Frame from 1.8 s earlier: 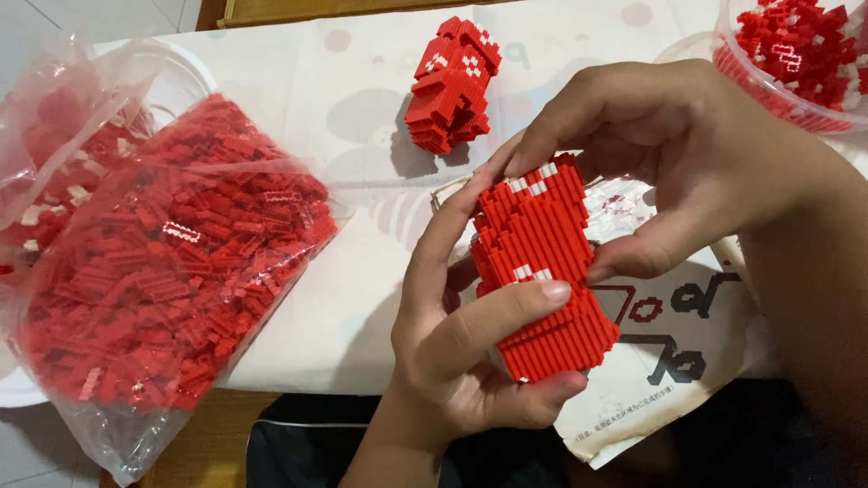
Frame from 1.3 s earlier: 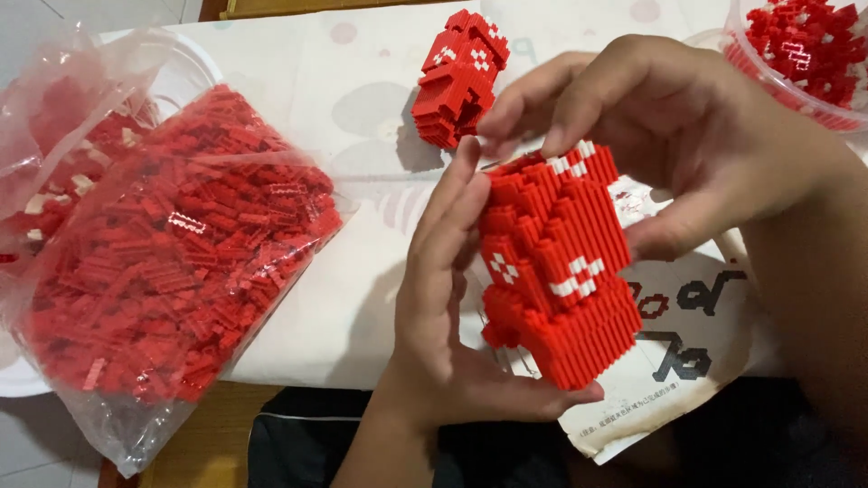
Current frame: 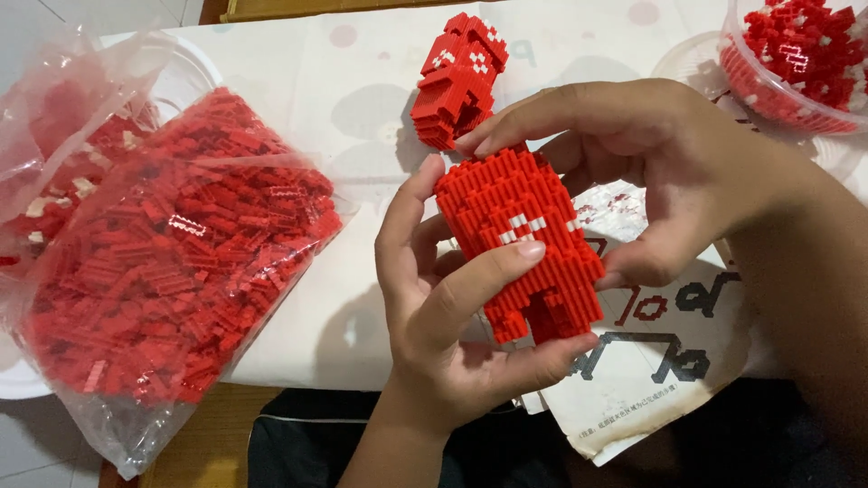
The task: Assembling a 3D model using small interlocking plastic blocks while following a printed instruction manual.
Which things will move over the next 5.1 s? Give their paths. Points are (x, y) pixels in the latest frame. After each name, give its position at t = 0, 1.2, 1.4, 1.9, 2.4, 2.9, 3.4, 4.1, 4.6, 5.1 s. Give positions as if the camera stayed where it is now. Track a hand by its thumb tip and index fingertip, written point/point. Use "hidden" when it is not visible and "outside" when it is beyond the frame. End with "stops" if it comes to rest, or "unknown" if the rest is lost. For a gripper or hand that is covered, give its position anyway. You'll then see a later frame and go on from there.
hollow red block model section with white flowers: (522, 247) (545, 257) (548, 256) (535, 247) (528, 265) (511, 260) (511, 271) (508, 260) stops
left hand: (595, 332)/(530, 256) (570, 345)/(536, 265) (572, 341)/(537, 264) (568, 337)/(432, 169) (589, 335)/(453, 207) (548, 337)/(458, 225) (551, 331)/(471, 241) (552, 325)/(464, 227) (555, 326)/(466, 225) (546, 357)/(455, 214)
right hand: (588, 277)/(484, 144) (615, 287)/(488, 155) (620, 280)/(496, 153) (609, 264)/(496, 162) (589, 265)/(481, 181) (564, 244)/(514, 181) (555, 242)/(504, 219) (557, 238)/(498, 222) (550, 235)/(497, 229) (638, 360)/(464, 141)

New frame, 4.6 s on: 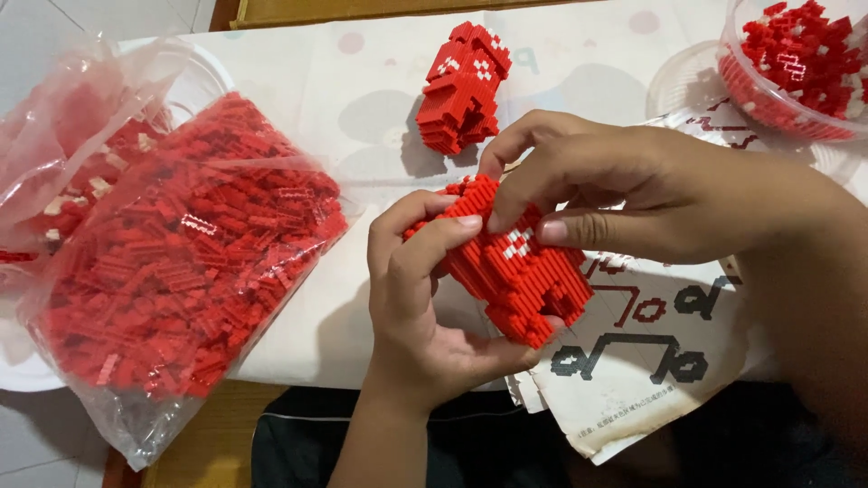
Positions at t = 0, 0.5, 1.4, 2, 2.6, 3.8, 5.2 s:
hollow red block model section with white flowers: (509, 260) (507, 256) (502, 234) (504, 242) (481, 216) (480, 250) (521, 244)
left hand: (553, 324)/(468, 225) (543, 352)/(457, 214) (548, 327)/(452, 204) (546, 318)/(453, 224) (526, 295)/(409, 146) (484, 280)/(446, 174) (532, 292)/(493, 197)
right hand: (548, 235)/(498, 229) (632, 355)/(467, 145) (559, 300)/(468, 165) (560, 315)/(461, 182) (534, 298)/(459, 145) (515, 309)/(453, 185) (613, 268)/(549, 194)

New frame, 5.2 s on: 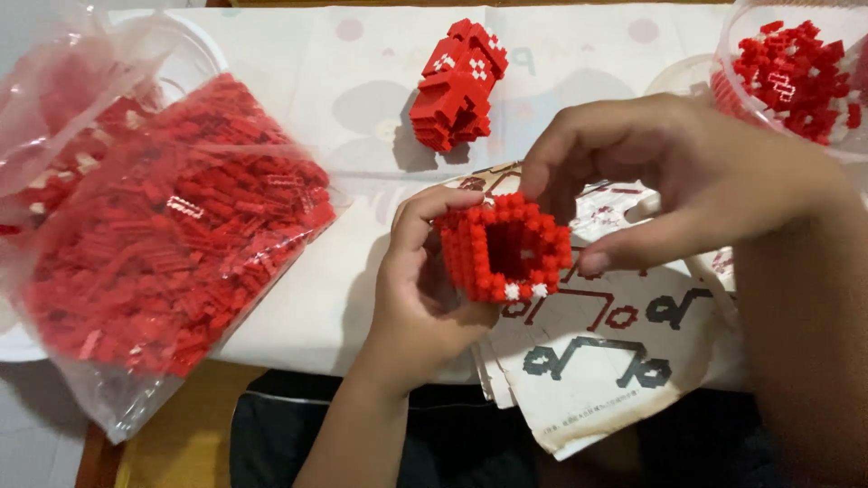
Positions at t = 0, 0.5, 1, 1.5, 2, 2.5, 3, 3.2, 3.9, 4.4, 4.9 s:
hollow red block model section with white flowers: (502, 248) (526, 243) (537, 253) (484, 145) (468, 144) (471, 164) (513, 206) (509, 205) (521, 233) (521, 237) (512, 236)
tiny red block piece: hidden hidden hidden (628, 255) (625, 250) (624, 195) (626, 182) (634, 170) (618, 157) (624, 161) (630, 164)
left hand: (509, 295)/(477, 200) (543, 293)/(500, 195) (564, 303)/(515, 203) (530, 183)/(449, 85) (511, 190)/(447, 100) (525, 219)/(459, 122) (542, 265)/(492, 158) (537, 264)/(489, 160) (532, 300)/(504, 178) (545, 288)/(509, 186) (550, 293)/(502, 181)
right hand: (586, 277)/(531, 202) (594, 258)/(540, 199) (599, 271)/(530, 209) (631, 221)/(637, 220) (635, 273)/(648, 252) (611, 219)/(633, 200) (633, 186)/(624, 184) (638, 176)/(624, 176) (628, 156)/(609, 158) (631, 167)/(634, 165) (645, 167)/(659, 170)

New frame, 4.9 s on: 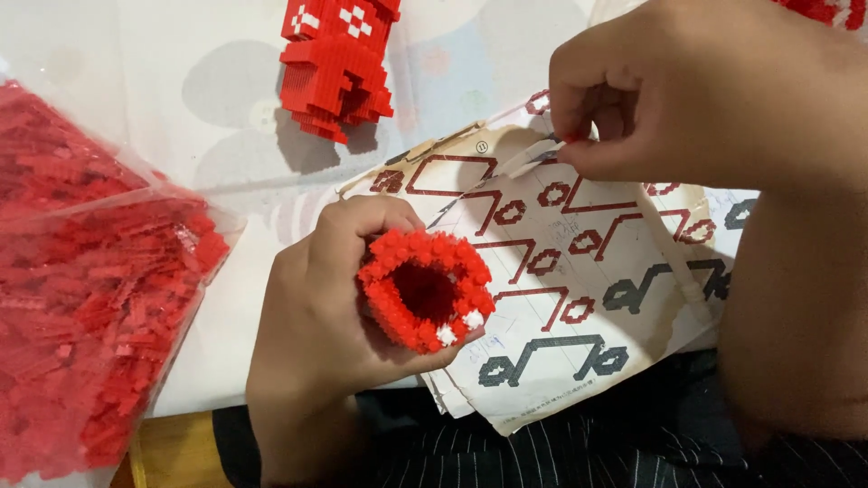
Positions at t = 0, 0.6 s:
left hand: (478, 342)/(400, 224) (478, 349)/(394, 201)
right hand: (586, 142)/(601, 147) (551, 203)/(543, 207)

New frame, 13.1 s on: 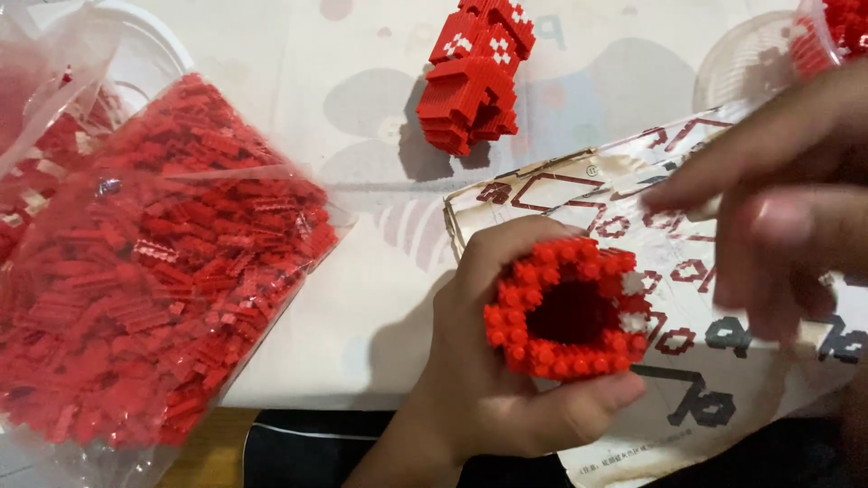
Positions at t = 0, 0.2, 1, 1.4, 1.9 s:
hollow red block model section with white flowers: (566, 309) (565, 327) (621, 436) (635, 434) (586, 334)
left hand: (628, 388)/(569, 241) (606, 438)/(570, 255) outside/(657, 374) outside/(652, 346) (669, 367)/(584, 263)

